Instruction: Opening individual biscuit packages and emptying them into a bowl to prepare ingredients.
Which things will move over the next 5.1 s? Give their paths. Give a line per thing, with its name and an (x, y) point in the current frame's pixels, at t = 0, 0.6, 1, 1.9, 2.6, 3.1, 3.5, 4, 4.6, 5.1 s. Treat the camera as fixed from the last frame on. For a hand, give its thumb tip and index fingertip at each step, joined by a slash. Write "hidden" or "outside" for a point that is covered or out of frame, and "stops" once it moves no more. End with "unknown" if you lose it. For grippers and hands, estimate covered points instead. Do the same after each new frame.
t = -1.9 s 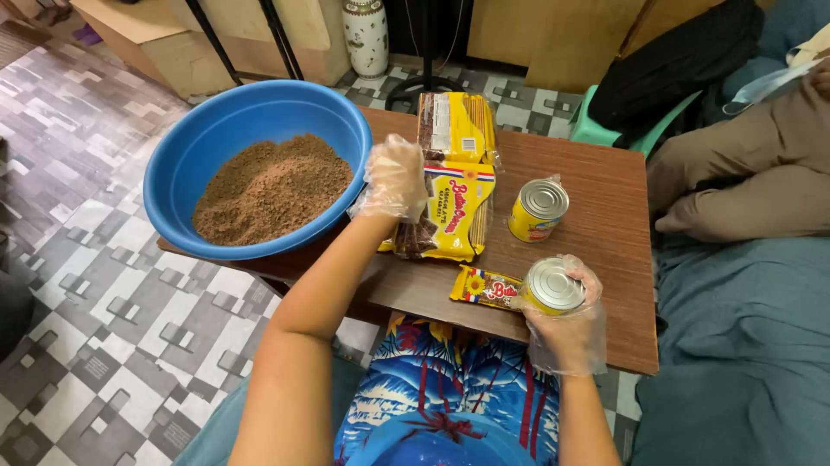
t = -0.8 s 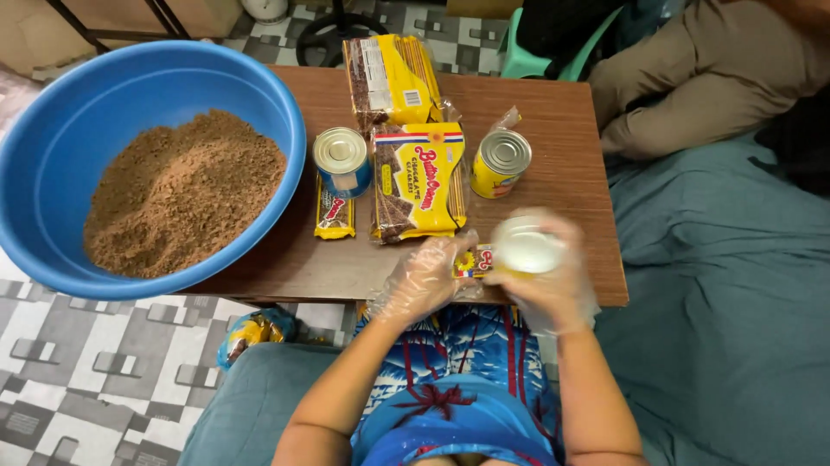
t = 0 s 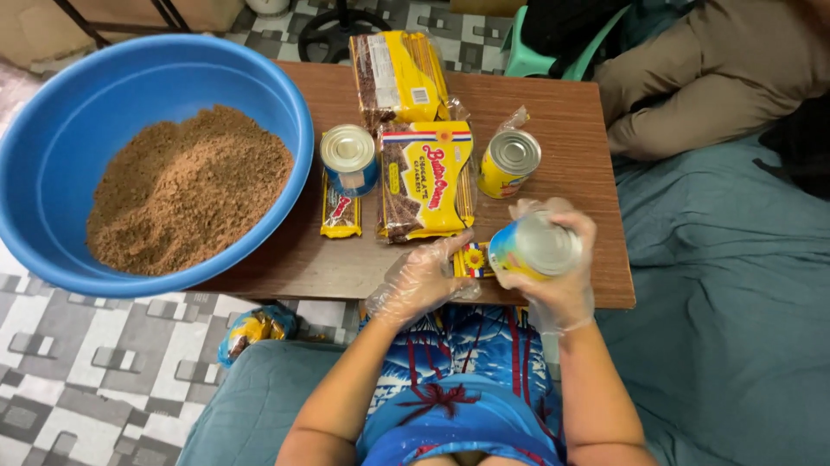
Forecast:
blue and yellow tin can: (533, 250) (502, 251) (517, 248) (491, 244) (507, 243) (499, 239) (488, 241) (499, 247) (522, 245) (523, 249)
right hand: (478, 284)/(543, 214) (471, 290)/(516, 227) (472, 297)/(523, 218) (444, 274)/(499, 214) (471, 282)/(516, 205) (467, 279)/(510, 200) (461, 279)/(494, 203) (466, 283)/(500, 212) (486, 287)/(524, 204) (484, 291)/(522, 213)

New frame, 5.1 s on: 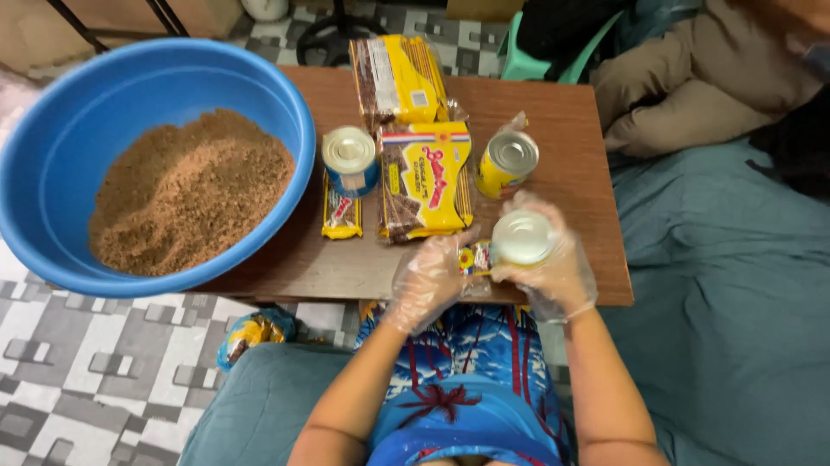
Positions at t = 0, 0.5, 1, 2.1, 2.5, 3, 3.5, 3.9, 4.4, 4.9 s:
blue and yellow tin can: (521, 243) (514, 238) (526, 241) (579, 233) (553, 234) (569, 235) (559, 238) (583, 225) (575, 233) (570, 242)
left hand: (479, 285)/(476, 229) (476, 282)/(472, 223) (486, 287)/(485, 227) (496, 280)/(506, 249) stops
right hand: (483, 286)/(520, 209) (478, 280)/(512, 202) (496, 285)/(525, 207) (540, 279)/(579, 192) (520, 276)/(551, 205) (535, 282)/(567, 200) (531, 285)/(562, 203) (547, 264)/(585, 189) (544, 272)/(578, 197) (543, 289)/(566, 210)

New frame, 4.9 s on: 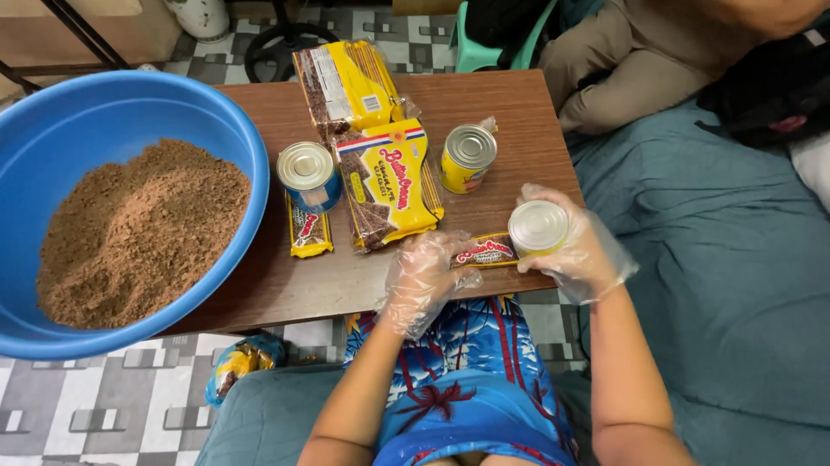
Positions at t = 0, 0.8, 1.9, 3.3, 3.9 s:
left hand: (472, 272)/(474, 247) (473, 274)/(470, 238) stops
right hand: (518, 280)/(529, 199) (513, 251)/(565, 189) (509, 271)/(539, 192) (528, 281)/(545, 205) (516, 260)/(540, 181)

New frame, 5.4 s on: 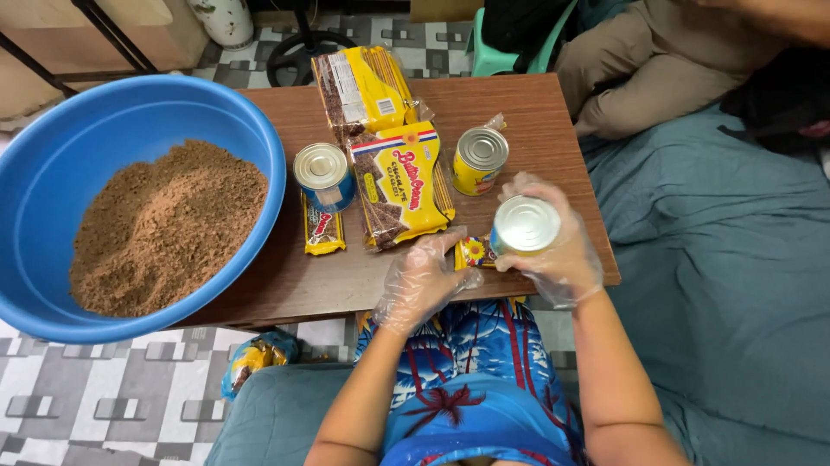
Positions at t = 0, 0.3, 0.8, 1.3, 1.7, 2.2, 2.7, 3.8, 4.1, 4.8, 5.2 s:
blue and yellow tin can: (524, 228) (510, 232) (503, 229) (491, 231) (489, 234) (488, 230) (486, 231) (491, 238) (501, 233) (500, 231) (509, 230)
right hand: (493, 277)/(522, 194) (487, 277)/(508, 200) (479, 267)/(504, 194) (467, 271)/(490, 197) (464, 278)/(493, 201) (461, 268)/(497, 198) (470, 270)/(500, 188) (468, 283)/(492, 204) (473, 276)/(508, 196) (477, 270)/(502, 198) (481, 265)/(513, 194)

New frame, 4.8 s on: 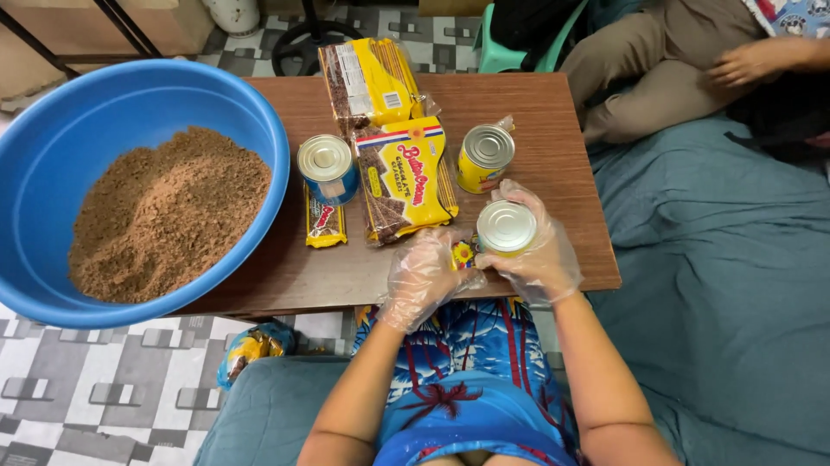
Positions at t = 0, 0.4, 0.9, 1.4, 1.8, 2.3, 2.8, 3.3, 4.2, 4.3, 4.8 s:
blue and yellow tin can: (504, 230) (514, 229) (517, 237) (534, 236) (517, 228) (514, 228) (548, 219) (542, 226) (527, 221) (546, 215) (523, 235)
left hand: (478, 271)/(468, 232) (487, 274)/(473, 233) (477, 274)/(470, 239) (472, 269)/(475, 249) (471, 274)/(473, 256) (477, 272)/(482, 258) (475, 273)/(477, 261) (474, 273)/(476, 260) (476, 269)/(477, 260) (476, 268)/(477, 259) (476, 268)/(473, 224)
right hand: (480, 269)/(508, 198) (484, 264)/(519, 194) (486, 279)/(516, 205) (503, 269)/(551, 194) (489, 267)/(531, 191) (487, 273)/(514, 196) (505, 262)/(544, 181) (511, 271)/(543, 193) (501, 263)/(527, 188) (501, 260)/(541, 179) (496, 281)/(521, 195)

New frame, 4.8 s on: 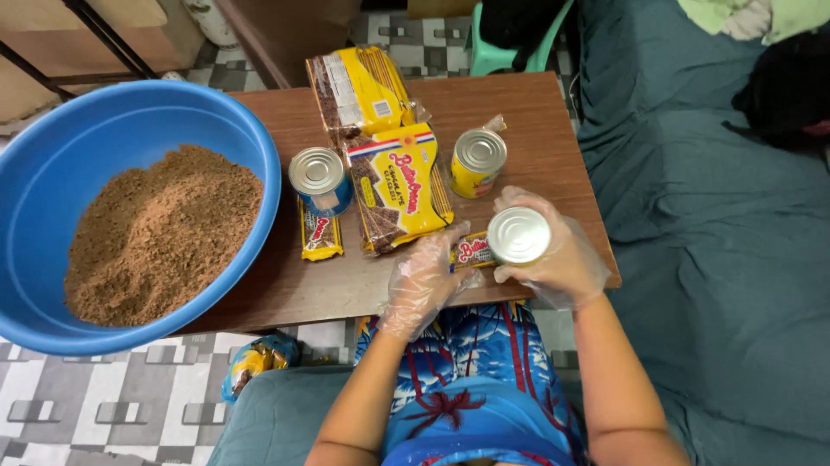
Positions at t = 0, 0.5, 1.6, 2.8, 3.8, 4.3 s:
blue and yellow tin can: (517, 238) (550, 228) (556, 222) (515, 223) (512, 228) (488, 230)
right hand: (492, 286)/(514, 199) (514, 266)/(558, 188) (528, 259)/(569, 187) (486, 264)/(515, 185) (480, 266)/(514, 192) (465, 271)/(486, 193)

